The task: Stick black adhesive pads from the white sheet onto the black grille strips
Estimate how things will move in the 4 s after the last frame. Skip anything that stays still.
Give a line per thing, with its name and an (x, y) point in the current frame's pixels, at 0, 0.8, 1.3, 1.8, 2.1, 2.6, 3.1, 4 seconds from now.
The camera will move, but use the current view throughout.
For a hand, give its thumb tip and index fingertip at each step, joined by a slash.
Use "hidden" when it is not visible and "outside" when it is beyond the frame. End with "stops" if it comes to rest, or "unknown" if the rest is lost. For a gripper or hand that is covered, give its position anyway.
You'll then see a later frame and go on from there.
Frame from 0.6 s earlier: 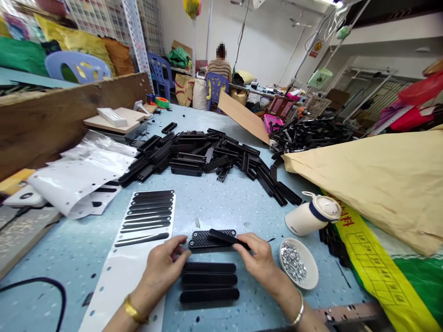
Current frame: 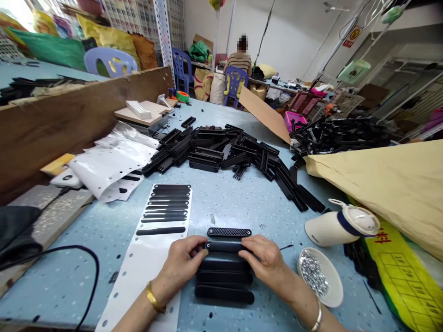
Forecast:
black adhesive pad: (161, 231) (161, 231) (161, 231) (161, 231) (161, 231) (161, 231) (161, 231) (156, 253)
white backing sheet of pads: (154, 251) (154, 251) (154, 251) (154, 251) (154, 251) (154, 251) outside hidden
left hand: (205, 248)/(210, 242) (205, 248)/(210, 243) (205, 249)/(214, 243) (208, 247)/(215, 246) (208, 247)/(215, 246) (170, 263)/(178, 248) outside unknown
right hand: (242, 251)/(237, 246) (238, 251)/(234, 248) (237, 249)/(234, 250) (240, 248)/(234, 244) (242, 251)/(236, 241) (220, 281)/(207, 279) outside (177, 250)/(180, 244)

